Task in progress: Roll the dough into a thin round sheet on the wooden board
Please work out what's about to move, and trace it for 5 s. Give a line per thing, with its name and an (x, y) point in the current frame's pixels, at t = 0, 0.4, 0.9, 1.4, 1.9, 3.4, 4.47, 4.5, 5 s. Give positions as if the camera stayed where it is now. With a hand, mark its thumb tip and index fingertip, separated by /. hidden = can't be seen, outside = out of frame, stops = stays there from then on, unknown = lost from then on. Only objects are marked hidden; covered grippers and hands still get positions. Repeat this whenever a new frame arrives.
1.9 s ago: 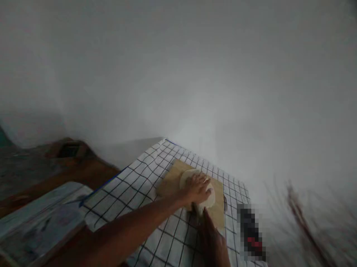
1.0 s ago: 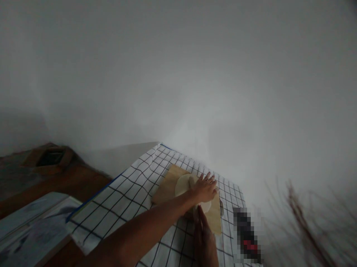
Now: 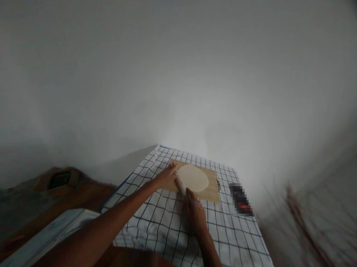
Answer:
wooden rolling pin: (180, 185) (188, 182) (199, 179) (198, 174) (198, 178) (197, 175) (192, 171) stops
right hand: (188, 202)/(188, 189) (191, 196)/(191, 189) (215, 178)/(214, 179) (208, 168)/(206, 166) (211, 178)/(209, 176) (208, 171)/(208, 167) (201, 164)/(200, 166) (200, 163)/(200, 165) (200, 161)/(199, 161)

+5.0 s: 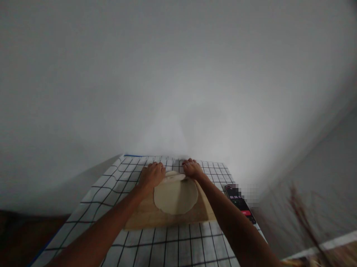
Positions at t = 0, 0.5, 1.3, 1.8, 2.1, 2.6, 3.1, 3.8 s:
wooden rolling pin: (175, 178) (177, 194) (178, 192) (179, 178) (179, 182) (175, 221) (178, 196) (178, 173)
right hand: (185, 166)/(184, 164) (190, 195)/(189, 188) (193, 184)/(193, 177) (190, 162)/(190, 163) (194, 171)/(193, 168) (196, 222)/(193, 205) (193, 196)/(194, 186) (192, 161)/(192, 165)

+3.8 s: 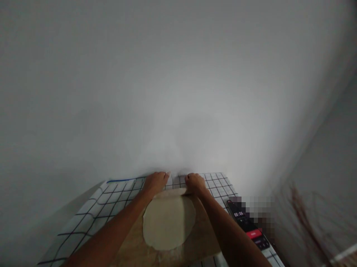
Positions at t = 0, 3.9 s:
wooden rolling pin: (173, 192) (229, 218)
right hand: (188, 176)/(189, 180) (233, 244)/(229, 242)

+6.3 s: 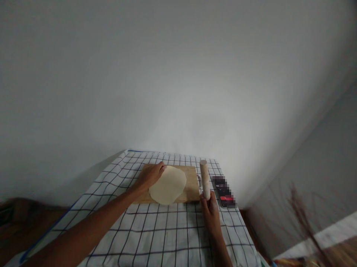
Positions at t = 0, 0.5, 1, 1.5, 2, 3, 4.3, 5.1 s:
wooden rolling pin: (205, 182) (205, 183) (205, 183) (205, 183) (204, 183) (204, 182) (203, 182) (166, 194)
left hand: (165, 167)/(164, 168) (167, 166)/(169, 161) (164, 195)/(171, 183) (165, 201)/(174, 189) (162, 202)/(171, 188) (165, 195)/(171, 183) (162, 176)/(164, 167) (151, 168)/(158, 163)
right hand: (204, 196)/(203, 196) (203, 196)/(203, 196) (203, 197)/(203, 197) (202, 198)/(202, 198) (202, 198)/(203, 197) (202, 198)/(203, 197) (202, 198)/(201, 196) (175, 207)/(178, 208)

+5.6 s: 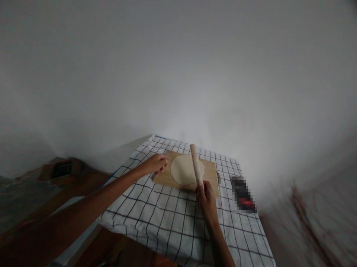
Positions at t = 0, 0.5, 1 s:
wooden rolling pin: (197, 168) (186, 156) (184, 157)
left hand: (168, 161)/(171, 158) (172, 179)/(170, 166) (174, 176)/(169, 166)
right hand: (199, 182)/(196, 185) (185, 165)/(179, 166) (183, 163)/(178, 167)

